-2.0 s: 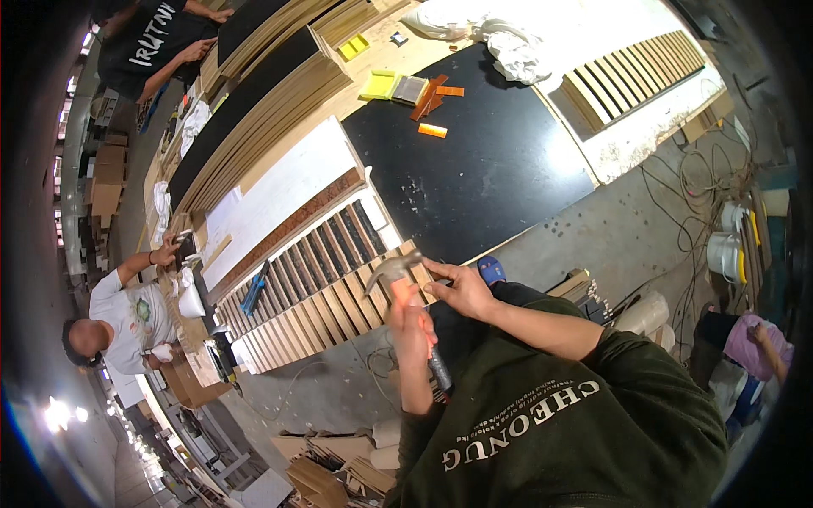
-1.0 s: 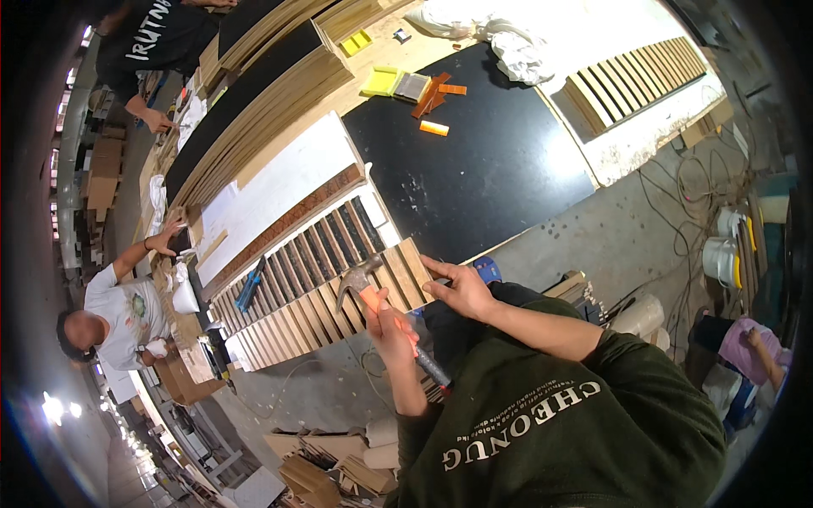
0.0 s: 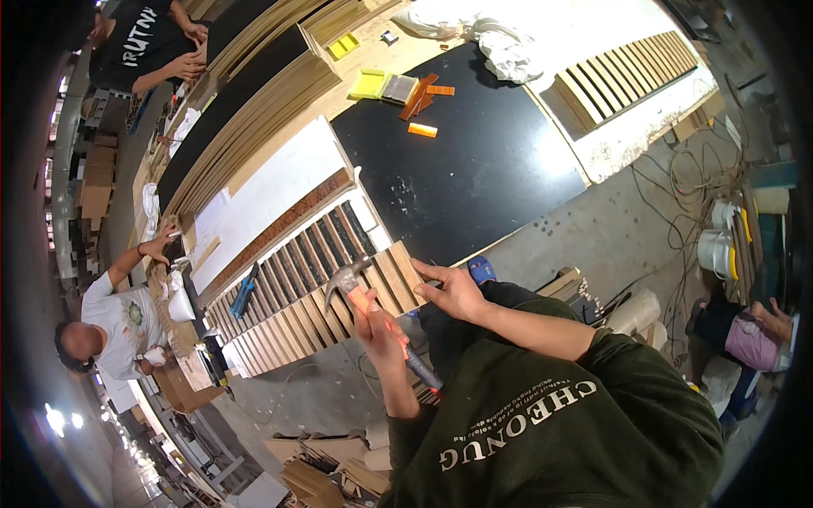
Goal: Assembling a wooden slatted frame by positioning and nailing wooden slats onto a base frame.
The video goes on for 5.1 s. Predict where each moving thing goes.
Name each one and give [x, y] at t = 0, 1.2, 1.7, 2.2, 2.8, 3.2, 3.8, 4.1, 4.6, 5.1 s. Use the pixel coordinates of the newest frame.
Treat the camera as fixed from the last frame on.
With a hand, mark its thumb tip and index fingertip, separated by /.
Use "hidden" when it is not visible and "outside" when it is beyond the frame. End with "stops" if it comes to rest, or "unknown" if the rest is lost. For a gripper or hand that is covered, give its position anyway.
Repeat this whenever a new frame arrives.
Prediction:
claw hammer with orange and black handle: [377, 320] [379, 310] [380, 311] [357, 288] [360, 287] [361, 287] [390, 312] [395, 310] [387, 319] [409, 340]
left hand: [370, 306]/[375, 290] [379, 291]/[379, 281] [382, 292]/[380, 282] [358, 271]/[350, 269] [364, 267]/[352, 268] [363, 267]/[352, 267] [384, 295]/[393, 291] [391, 294]/[397, 287] [385, 305]/[391, 297] [409, 330]/[415, 322]
right hand: [421, 289]/[416, 260] [417, 288]/[420, 257] [409, 288]/[419, 258] [401, 268]/[390, 244] [397, 259]/[391, 245] [396, 258]/[391, 245] [419, 283]/[414, 245] [417, 282]/[407, 241] [422, 282]/[413, 248] [426, 303]/[422, 275]

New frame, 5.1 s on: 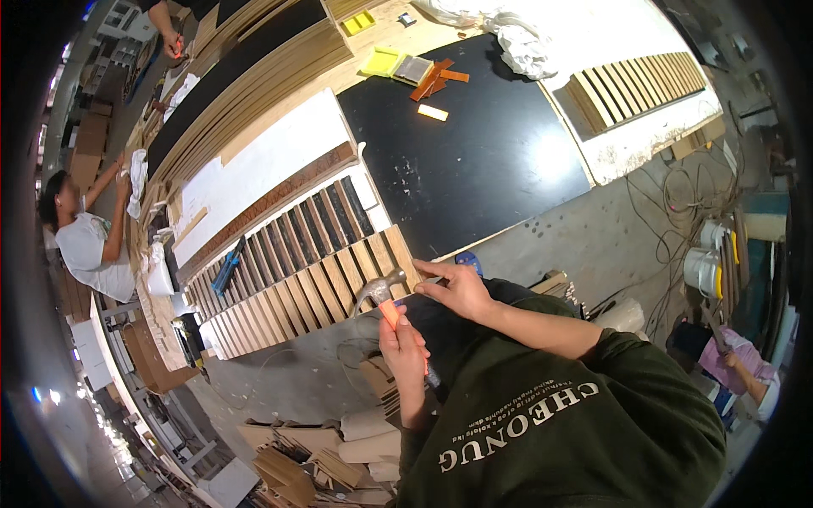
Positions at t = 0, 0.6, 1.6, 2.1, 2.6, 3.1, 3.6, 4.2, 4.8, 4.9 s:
left hand: [401, 318]/[407, 311] [402, 317]/[406, 308] [407, 318]/[406, 307] [406, 317]/[407, 308] [399, 319]/[400, 309] [408, 316]/[409, 308] [387, 324]/[388, 313] [410, 329]/[413, 320] [416, 328]/[417, 319] [410, 333]/[411, 323]
right hand: [421, 291]/[417, 262] [427, 282]/[423, 262] [427, 284]/[424, 264] [427, 283]/[424, 264] [428, 282]/[424, 262] [428, 283]/[423, 264] [426, 283]/[423, 264] [423, 278]/[421, 266] [413, 261]/[421, 255] [415, 260]/[422, 254]

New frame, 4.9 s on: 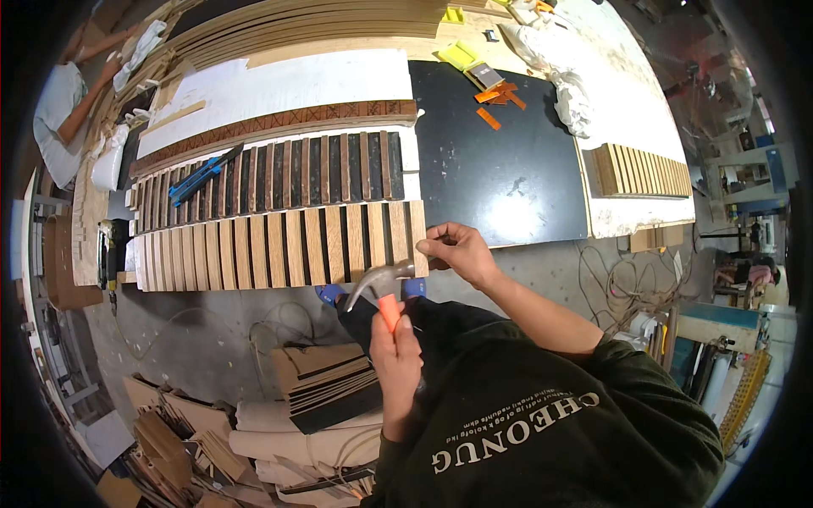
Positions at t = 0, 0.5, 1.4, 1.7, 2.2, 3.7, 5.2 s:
claw hammer with orange and black handle: [395, 325] [385, 332] [376, 332] [388, 330] [393, 329] [374, 326] [355, 303]
left hand: [401, 320]/[401, 310] [400, 322]/[400, 312] [387, 319]/[380, 311] [399, 317]/[395, 308] [403, 319]/[402, 311] [383, 311]/[386, 303] [361, 275]/[362, 268]
right hand: [422, 245]/[427, 243] [423, 242]/[426, 242] [413, 258]/[412, 214] [414, 256]/[412, 216] [421, 267]/[422, 259] [417, 271]/[416, 262] [404, 275]/[408, 254]

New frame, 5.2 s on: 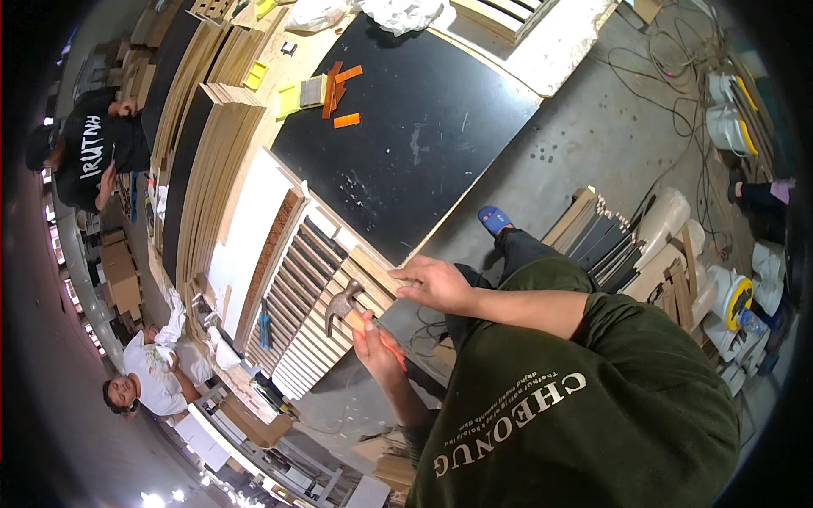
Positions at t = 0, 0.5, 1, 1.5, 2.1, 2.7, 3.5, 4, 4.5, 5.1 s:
claw hammer with orange and black handle: [381, 338] [375, 333] [374, 321] [365, 321] [390, 347] [415, 338] [408, 341] [386, 262] [399, 144] [399, 144]
left hand: [368, 321]/[372, 310] [359, 313]/[364, 303] [366, 301]/[372, 292] [355, 300]/[361, 289] [382, 330]/[386, 321] [413, 327]/[415, 317] [406, 333]/[409, 321] [393, 241]/[374, 215] [347, 311]/[331, 303] [290, 390]/[285, 387]
right hand: [401, 294]/[395, 274] [383, 268]/[373, 247] [385, 270]/[373, 250] [387, 260]/[379, 243] [406, 295]/[403, 280] [418, 279]/[421, 275] [416, 280]/[417, 276] [408, 289]/[405, 277] [405, 291]/[405, 282] [440, 262]/[439, 255]

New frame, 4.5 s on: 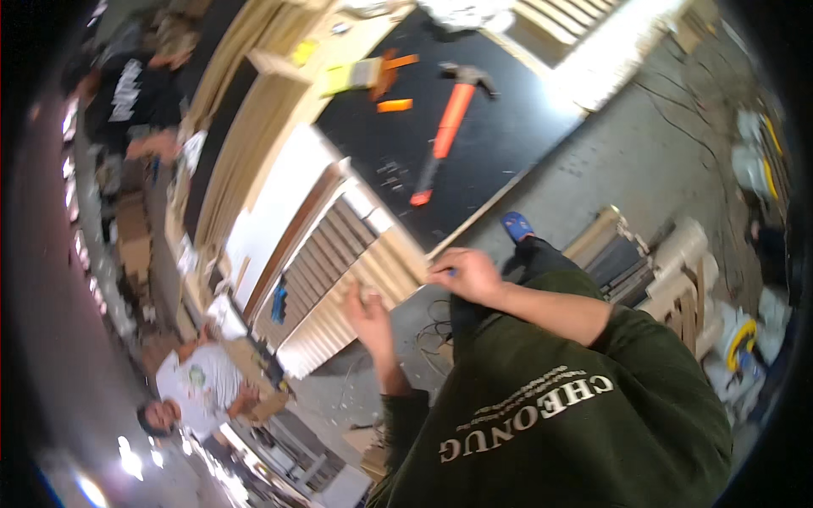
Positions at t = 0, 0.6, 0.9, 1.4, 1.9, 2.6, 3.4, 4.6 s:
yellow and black nail gun: [267, 366] [267, 366] [277, 351] [267, 389] [382, 321] [380, 316] [383, 317] [275, 371]
left hand: [372, 292]/[357, 281] [294, 365]/[290, 361] [276, 354]/[269, 354] [274, 391]/[276, 384] [391, 333]/[383, 324] [389, 330]/[379, 320] [395, 330]/[383, 318] [352, 287]/[353, 275]
right hand: [434, 279]/[435, 271] [472, 257]/[471, 250] [458, 256]/[460, 247] [443, 268]/[446, 262] [430, 280]/[431, 272] [426, 284]/[429, 278] [428, 281]/[427, 273] [427, 289]/[433, 273]

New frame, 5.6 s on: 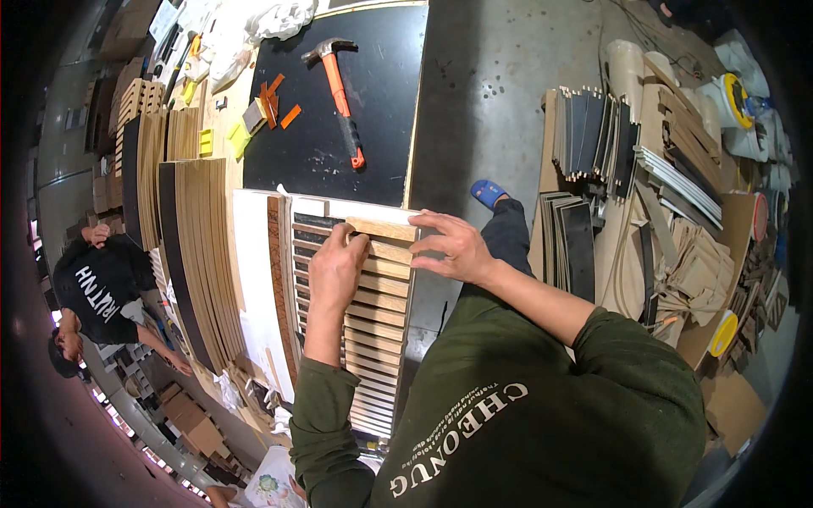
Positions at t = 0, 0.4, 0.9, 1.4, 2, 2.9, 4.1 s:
left hand: [365, 249]/[362, 242] [365, 247]/[363, 241] [362, 248]/[362, 240] [394, 297]/[375, 278] [422, 297]/[402, 273] [420, 312]/[400, 290] [376, 446]/[369, 454]
right hand: [418, 264]/[420, 249] [418, 260]/[420, 246] [421, 258]/[418, 240] [425, 260]/[413, 218] [419, 265]/[413, 218] [425, 257]/[412, 219] [424, 227]/[414, 210]

